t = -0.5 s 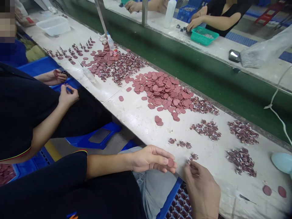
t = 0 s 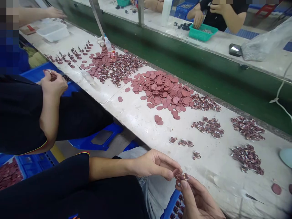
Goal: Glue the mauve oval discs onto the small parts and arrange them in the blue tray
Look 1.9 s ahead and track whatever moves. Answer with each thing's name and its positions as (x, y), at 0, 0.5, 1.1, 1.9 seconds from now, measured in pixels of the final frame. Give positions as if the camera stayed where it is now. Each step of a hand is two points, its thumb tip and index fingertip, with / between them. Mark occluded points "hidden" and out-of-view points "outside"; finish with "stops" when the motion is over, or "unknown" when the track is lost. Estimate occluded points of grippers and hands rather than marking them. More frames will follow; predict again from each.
mauve oval disc: (177, 173) (177, 176) (182, 179) (183, 182)
small maroon and silver part: (183, 178) (183, 177) (188, 181) (189, 182)
left hand: (175, 179)/(182, 169) (176, 179)/(173, 177) (180, 181)/(177, 180) (182, 184)/(179, 182)
right hand: (178, 181)/(186, 176) (180, 182)/(185, 176) (184, 184)/(190, 180) (186, 184)/(191, 178)

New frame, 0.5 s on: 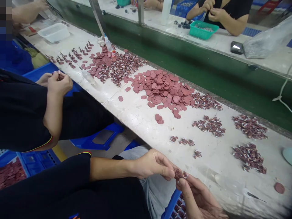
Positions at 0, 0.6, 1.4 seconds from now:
mauve oval disc: (178, 174) (183, 177) (184, 180)
small maroon and silver part: (183, 175) (188, 179) (190, 180)
left hand: (176, 177)/(174, 175) (181, 179)/(177, 178) (183, 181)/(180, 180)
right hand: (180, 180)/(185, 174) (184, 182)/(191, 178) (186, 182)/(192, 176)

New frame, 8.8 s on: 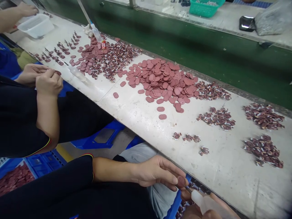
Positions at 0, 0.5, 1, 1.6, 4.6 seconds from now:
clear glue bottle with needle tip: hidden hidden (246, 187) (256, 190) (256, 190)
mauve oval disc: (181, 181) (181, 180) (176, 169) (173, 166) outside
small maroon and silver part: (204, 151) (204, 151) (204, 151) (205, 164) outside
left hand: (180, 184)/(184, 178) (179, 182)/(184, 175) (174, 172)/(180, 166) (171, 169)/(177, 163) (158, 128)/(161, 126)

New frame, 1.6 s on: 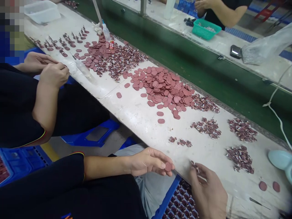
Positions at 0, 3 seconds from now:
mauve oval disc: (168, 166) outside
small maroon and silver part: (195, 166) outside
left hand: (167, 168)/(172, 164) (158, 131)/(161, 130)
right hand: (191, 168)/(194, 165) outside

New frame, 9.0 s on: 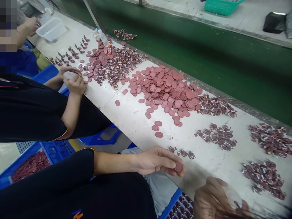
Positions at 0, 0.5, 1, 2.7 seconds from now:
mauve oval disc: (178, 167) (169, 151) (174, 167) outside
small maroon and silver part: (191, 155) (191, 155) (185, 180) outside
left hand: (176, 166)/(183, 165) (167, 151)/(172, 149) (171, 170)/(178, 164) (161, 139)/(162, 134)
right hand: (228, 193)/(220, 186) (193, 166)/(192, 154) (186, 183)/(191, 178) outside

